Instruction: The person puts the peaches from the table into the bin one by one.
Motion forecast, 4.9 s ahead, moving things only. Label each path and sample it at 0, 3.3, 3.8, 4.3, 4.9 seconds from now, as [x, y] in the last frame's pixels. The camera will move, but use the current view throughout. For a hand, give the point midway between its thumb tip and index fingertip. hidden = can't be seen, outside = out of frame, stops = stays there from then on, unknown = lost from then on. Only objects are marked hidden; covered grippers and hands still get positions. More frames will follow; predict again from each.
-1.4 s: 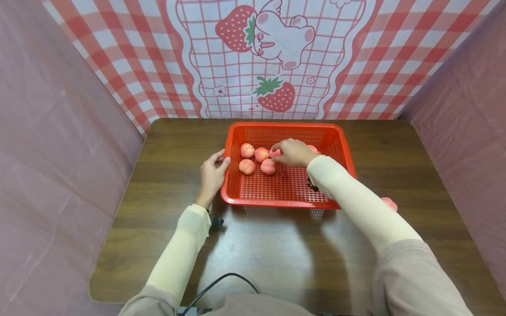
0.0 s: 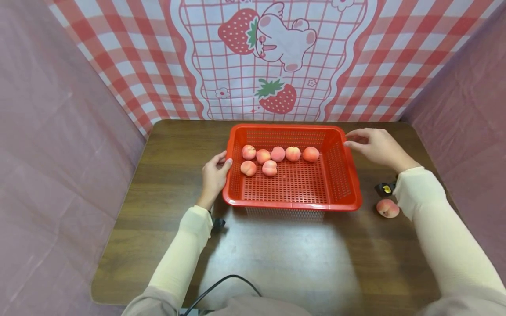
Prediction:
pink and yellow peach: [387, 208] hidden hidden [384, 210] [389, 197]

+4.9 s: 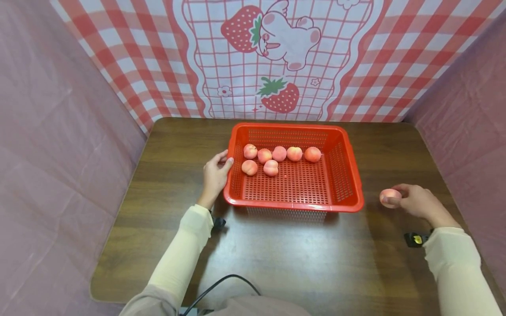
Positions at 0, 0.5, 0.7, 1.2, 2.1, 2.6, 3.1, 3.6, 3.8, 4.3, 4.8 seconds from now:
pink and yellow peach: [391, 198] [396, 186] [396, 184] [396, 175] [386, 154] [372, 144] [360, 135] [343, 136] [338, 139] [328, 139] [315, 144]
right hand: [393, 193] [398, 182] [398, 179] [398, 171] [385, 151] [372, 140] [361, 132] [344, 134] [338, 135] [328, 136] [315, 142]

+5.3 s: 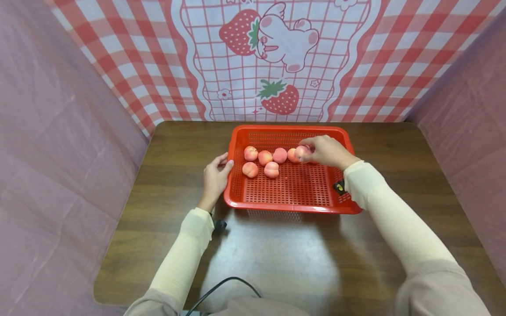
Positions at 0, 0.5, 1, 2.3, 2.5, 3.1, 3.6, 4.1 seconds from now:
pink and yellow peach: [303, 154] [296, 159] [293, 166] [291, 170] stops
right hand: [303, 152] [297, 158] [295, 164] [292, 170] [292, 170] [292, 169] [293, 164] [296, 158]

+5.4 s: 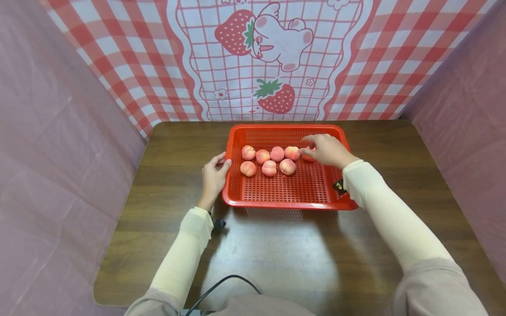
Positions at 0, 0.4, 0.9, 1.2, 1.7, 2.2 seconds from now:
right hand: [305, 146] [306, 144] [313, 139] [318, 135] [331, 132] unknown

